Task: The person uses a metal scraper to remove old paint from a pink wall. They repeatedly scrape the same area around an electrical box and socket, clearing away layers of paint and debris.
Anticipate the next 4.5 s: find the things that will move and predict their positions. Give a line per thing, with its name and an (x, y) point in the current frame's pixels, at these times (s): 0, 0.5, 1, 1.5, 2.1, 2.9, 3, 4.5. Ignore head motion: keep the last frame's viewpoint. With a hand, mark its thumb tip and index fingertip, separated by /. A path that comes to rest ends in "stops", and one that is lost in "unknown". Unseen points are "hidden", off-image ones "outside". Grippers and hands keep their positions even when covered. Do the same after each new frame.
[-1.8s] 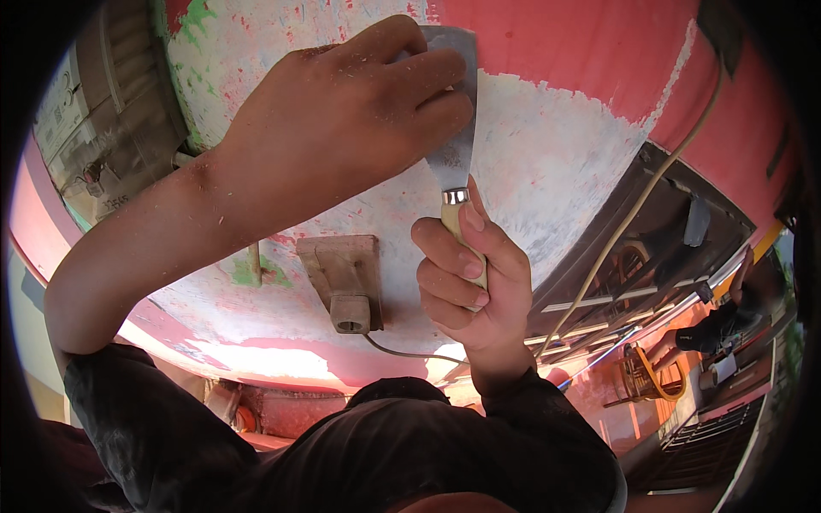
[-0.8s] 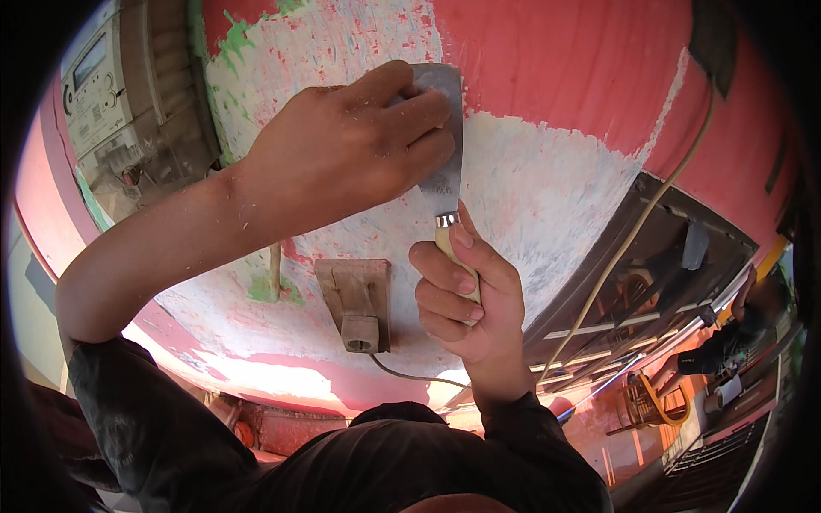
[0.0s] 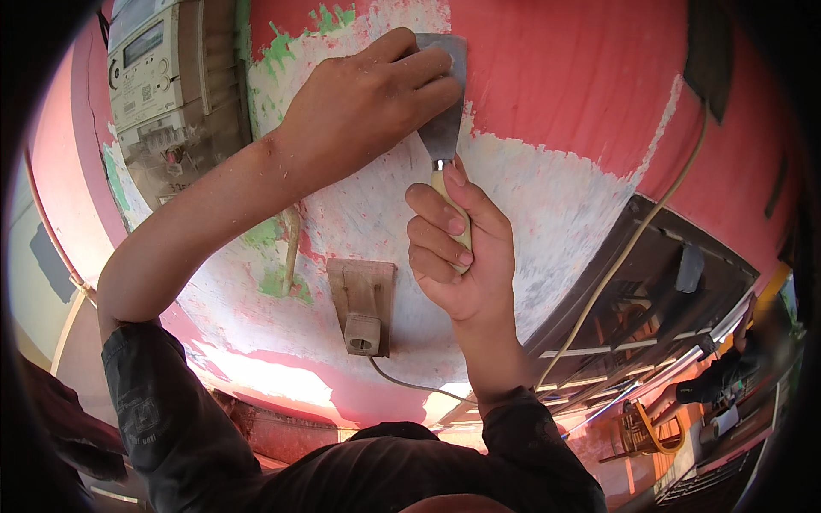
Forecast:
metal paint scraper with cream handle: (443, 150) (440, 163) (445, 115) (445, 135) (437, 110) (558, 361) (554, 360) (409, 233)
left hand: (408, 113)/(425, 107) (402, 89)/(431, 83) (417, 73)/(430, 58) (407, 74)/(424, 60) (398, 47)/(429, 35) (362, 336)/(374, 329) (363, 334)/(374, 328) (409, 159)/(451, 170)
right hand: (451, 180)/(458, 164) (459, 172)/(471, 214) (463, 140)/(476, 183) (466, 137)/(480, 184) (450, 119)/(462, 162) (549, 395)/(555, 363) (543, 394)/(549, 362) (428, 245)/(426, 263)

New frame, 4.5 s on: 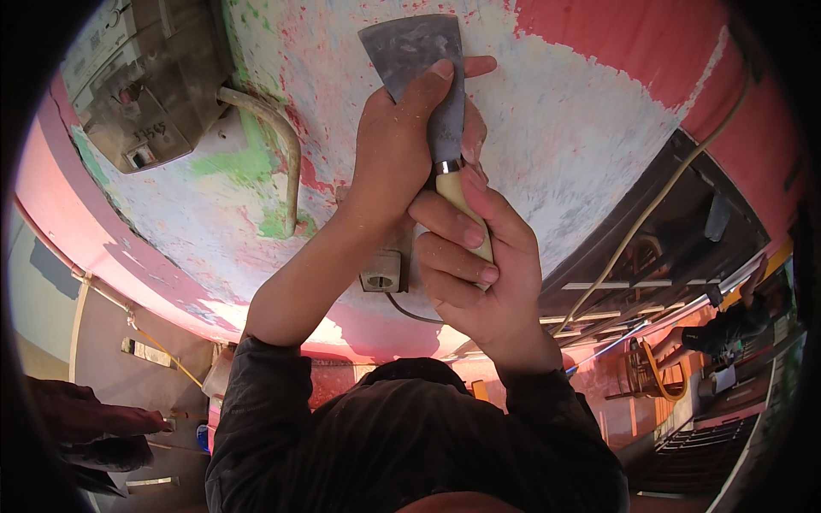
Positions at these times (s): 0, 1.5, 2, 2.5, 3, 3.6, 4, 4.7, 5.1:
metal paint scraper with cream handle: (444, 149) (454, 321) (470, 343) (436, 386) (376, 410) (402, 348) (445, 302) (512, 182) (509, 152)
left hand: (441, 60)/(489, 78) (447, 346)/(463, 328) (470, 358)/(475, 349) (440, 400)/(442, 388) (380, 427)/(378, 416) (408, 409)/(392, 383) (452, 369)/(439, 340) (470, 132)/(506, 110) (451, 78)/(496, 64)
right hand: (470, 164)/(472, 186) (471, 351)/(448, 331) (491, 362)/(464, 352) (466, 392)/(434, 395) (401, 417)/(379, 420) (427, 363)/(418, 370) (456, 327)/(452, 333) (532, 207)/(514, 160) (530, 174)/(531, 136)

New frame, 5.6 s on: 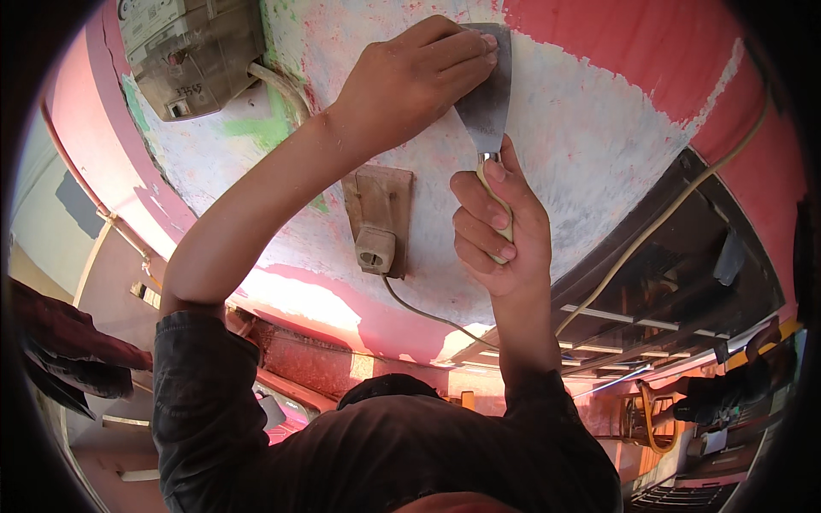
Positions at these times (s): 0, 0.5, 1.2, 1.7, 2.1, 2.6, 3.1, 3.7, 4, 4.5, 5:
metal paint scraper with cream handle: (489, 142) (488, 127) (474, 73) (477, 18) (478, 32) outside (468, 60) (467, 39) (465, 29) (465, 5) (466, 15)
left hand: (445, 61)/(484, 51) (459, 39)/(473, 32) (445, 5)/outside outside outside outside outside outside outside outside outside
right hand: (494, 154)/(490, 122) (501, 132)/(493, 118) (489, 94)/(490, 106) (490, 49)/(507, 94) (492, 34)/(516, 89) outside/(522, 37) (486, 75)/(508, 125) (479, 56)/(504, 111) (482, 49)/(510, 103) (481, 22)/(507, 76) (484, 21)/(510, 67)

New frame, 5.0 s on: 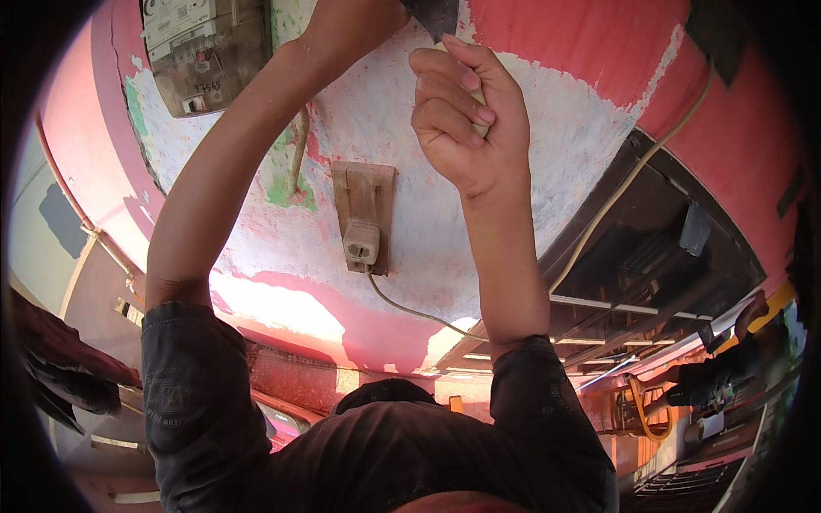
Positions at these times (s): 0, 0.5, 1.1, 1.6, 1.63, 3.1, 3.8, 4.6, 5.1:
metal paint scraper with cream handle: (443, 35) (448, 30) (448, 39) (452, 44) (453, 33) (494, 301) (486, 304) (412, 179) (525, 210)
left hand: outside outside outside outside outside (422, 327)/(430, 319) (444, 336)/(459, 327) (391, 312)/(404, 303) (374, 306)/(386, 299)
right hand: (457, 39)/(475, 72) (462, 40)/(480, 78) (464, 55)/(480, 93) (467, 47)/(481, 85) (467, 36)/(482, 73) (495, 323)/(488, 303) (493, 323)/(485, 296) (435, 188)/(410, 174) (548, 216)/(520, 195)

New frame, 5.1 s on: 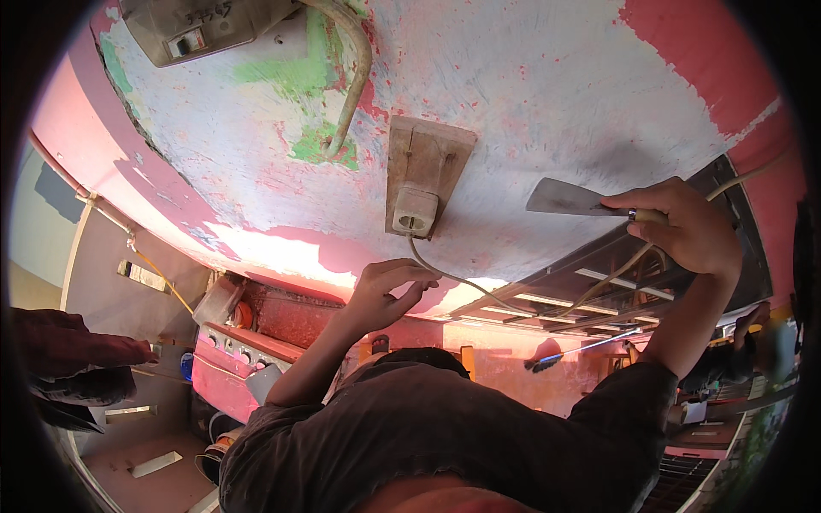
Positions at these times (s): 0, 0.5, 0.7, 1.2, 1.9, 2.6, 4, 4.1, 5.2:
metal paint scraper with cream handle: (611, 209) (612, 172) (579, 133) (578, 87) (581, 107) (584, 62) (578, 26) (576, 31) (607, 31)
left hand: (421, 284)/(436, 278) (541, 157)/(592, 140) (537, 73)/(584, 63) (536, 21)/(592, 22) (531, 20)/(583, 21) outside outside outside outside
right hand: (632, 221)/(609, 191) (625, 185)/(613, 162) (599, 141)/(600, 143) (611, 101)/(599, 97) (616, 108)/(615, 152) (607, 82)/(607, 119) (608, 62)/(601, 99) (605, 61)/(599, 97) (643, 43)/(639, 79)

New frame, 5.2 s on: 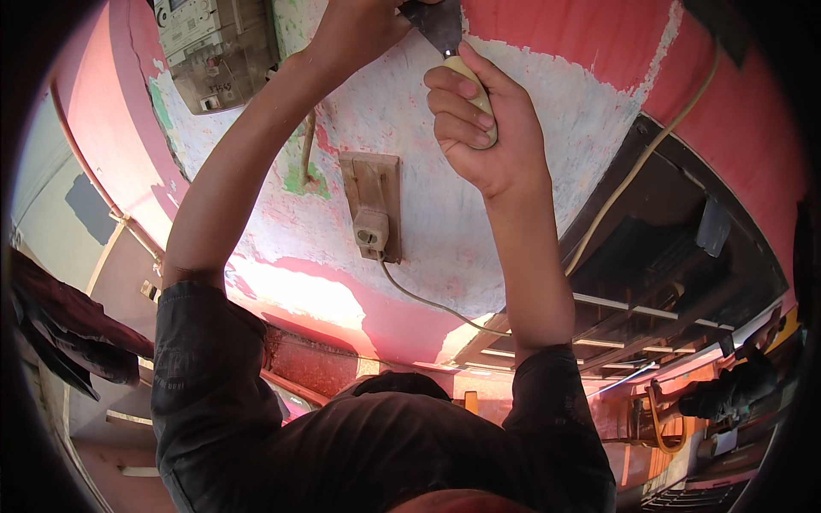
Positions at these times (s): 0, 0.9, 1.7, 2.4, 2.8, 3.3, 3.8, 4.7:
metal paint scraper with cream handle: (448, 46) (438, 31) (455, 107) (448, 82) (505, 193) (500, 324) (486, 303) (486, 204)
left hand: outside outside (436, 51)/(449, 47) (426, 31)/(441, 25) (420, 212)/(435, 200) (432, 335)/(431, 332) (428, 319)/(431, 319) (437, 233)/(452, 199)
right hand: (464, 40)/(464, 68) (458, 27)/(457, 53) (473, 101)/(473, 133) (467, 84)/(468, 111) (516, 204)/(506, 192) (494, 345)/(496, 330) (477, 322)/(477, 307) (502, 234)/(490, 190)

